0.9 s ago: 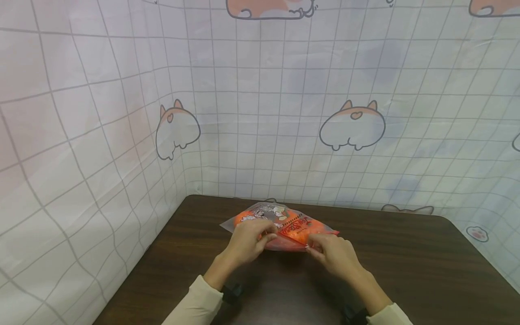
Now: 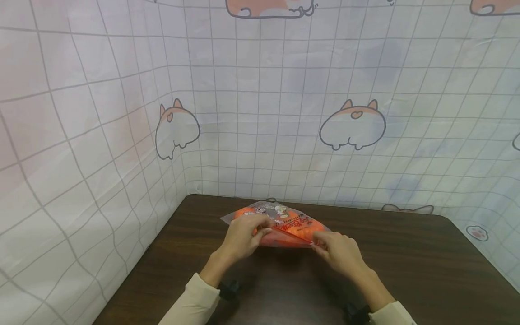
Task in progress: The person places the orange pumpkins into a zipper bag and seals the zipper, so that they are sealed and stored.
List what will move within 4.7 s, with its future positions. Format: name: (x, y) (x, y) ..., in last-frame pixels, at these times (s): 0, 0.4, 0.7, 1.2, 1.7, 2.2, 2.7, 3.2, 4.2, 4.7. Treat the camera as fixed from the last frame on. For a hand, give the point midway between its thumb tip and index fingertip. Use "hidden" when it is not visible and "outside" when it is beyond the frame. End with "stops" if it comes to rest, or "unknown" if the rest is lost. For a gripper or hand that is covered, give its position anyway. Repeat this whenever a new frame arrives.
left hand: (271, 227) (271, 226) (270, 226) (267, 223) (264, 221) (261, 218) (258, 217) (257, 217) stops
right hand: (310, 243) (312, 244) (312, 244) (315, 243) (318, 243) (319, 242) (323, 242) (324, 242) (329, 242) (330, 242)

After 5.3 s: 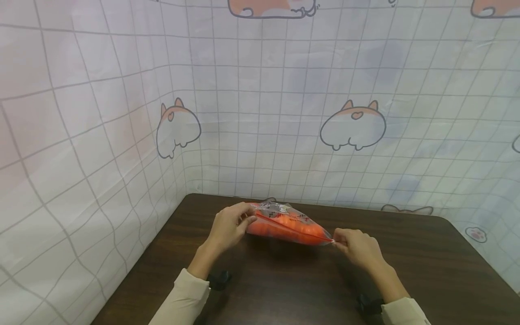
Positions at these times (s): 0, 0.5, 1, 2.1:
left hand: (256, 215) (263, 222) (272, 233) (294, 263)

